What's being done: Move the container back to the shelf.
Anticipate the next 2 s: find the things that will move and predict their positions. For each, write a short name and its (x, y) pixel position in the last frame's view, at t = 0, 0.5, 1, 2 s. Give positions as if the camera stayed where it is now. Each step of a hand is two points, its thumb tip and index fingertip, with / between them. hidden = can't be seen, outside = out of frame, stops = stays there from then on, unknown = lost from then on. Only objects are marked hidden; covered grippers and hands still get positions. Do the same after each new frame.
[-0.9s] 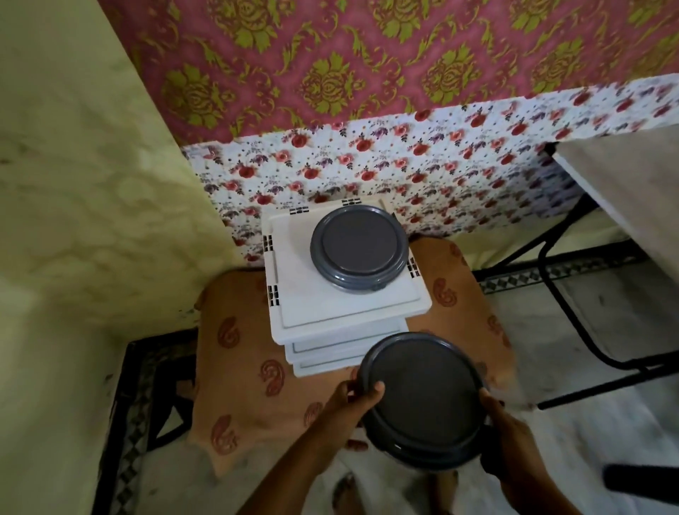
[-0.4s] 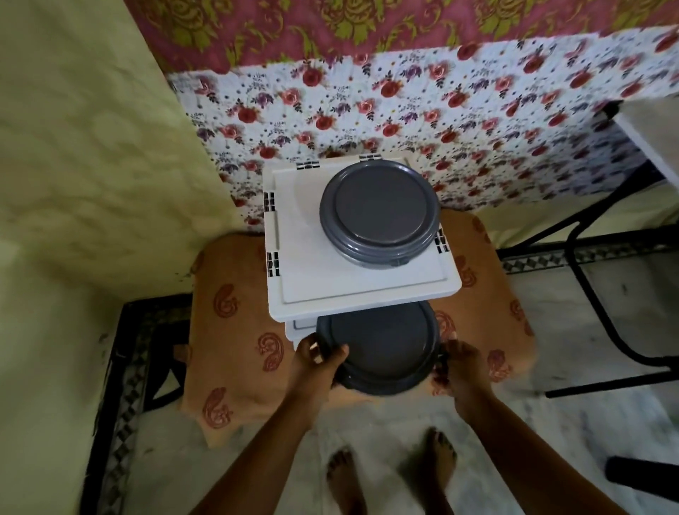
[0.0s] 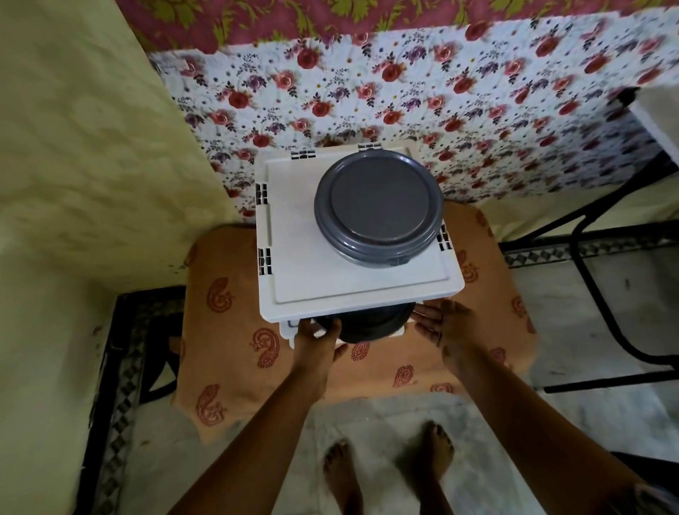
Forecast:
small black-handled screwdriver: hidden (447, 340) (283, 241) (277, 234)
left hand: (337, 319)/(327, 313) (293, 345)/(290, 333) (290, 306)/(267, 267) (293, 307)/(260, 264)
right hand: (443, 302)/(420, 299) (427, 332)/(422, 353) (289, 267)/(276, 233) (305, 280)/(283, 245)

